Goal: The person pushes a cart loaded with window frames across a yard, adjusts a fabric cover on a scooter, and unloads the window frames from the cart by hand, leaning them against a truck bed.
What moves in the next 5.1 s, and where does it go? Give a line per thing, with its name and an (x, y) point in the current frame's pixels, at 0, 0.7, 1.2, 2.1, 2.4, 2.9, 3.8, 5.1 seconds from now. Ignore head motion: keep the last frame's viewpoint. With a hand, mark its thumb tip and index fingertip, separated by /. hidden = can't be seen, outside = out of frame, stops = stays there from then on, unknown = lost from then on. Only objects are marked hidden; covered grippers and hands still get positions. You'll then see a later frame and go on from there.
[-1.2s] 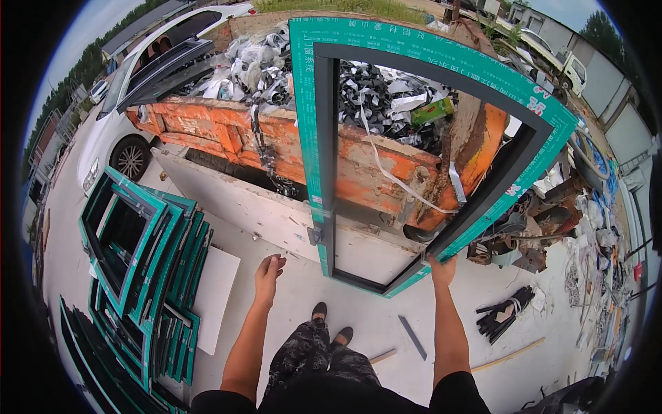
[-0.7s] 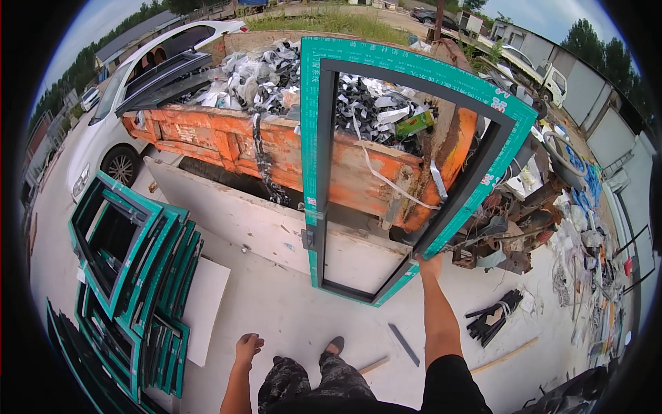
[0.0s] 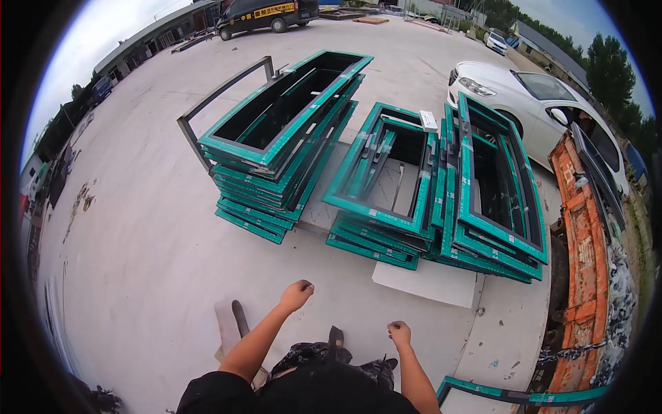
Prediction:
green-taped window frame: (290, 103) (290, 103) (288, 98) (263, 126) (257, 128) (278, 133) (320, 107) (582, 312)
left hand: (312, 290)/(311, 290) (227, 238)/(227, 241) (228, 154)/(217, 144) (204, 219)/(194, 204) (200, 223)/(189, 207) (200, 237)/(190, 222) (262, 95)/(269, 103) (609, 100)/(616, 122)
right hand: (388, 327)/(390, 327) (340, 222)/(343, 223) (319, 161)/(351, 158) (302, 233)/(337, 227) (308, 215)/(343, 207) (346, 195)/(363, 201) (337, 153)/(358, 165) (506, 412)/outside

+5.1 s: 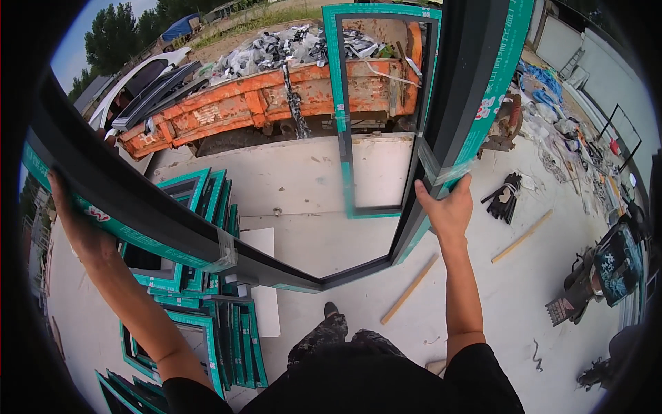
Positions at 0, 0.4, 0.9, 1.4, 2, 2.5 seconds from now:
green-taped window frame: (284, 160) (382, 107) (395, 120) (400, 114) (428, 137) hidden
left hand: (56, 177)/(83, 143) (242, 107)/(258, 94) (294, 113)/(299, 108) (293, 90)/(298, 92) (359, 329)/(361, 333) (373, 413)/(374, 411)
right hand: (418, 185)/(453, 180) (445, 180)/(468, 177) (450, 178)/(467, 176) (444, 175)/(460, 169) (429, 211)/(434, 208) (316, 338)/(313, 335)

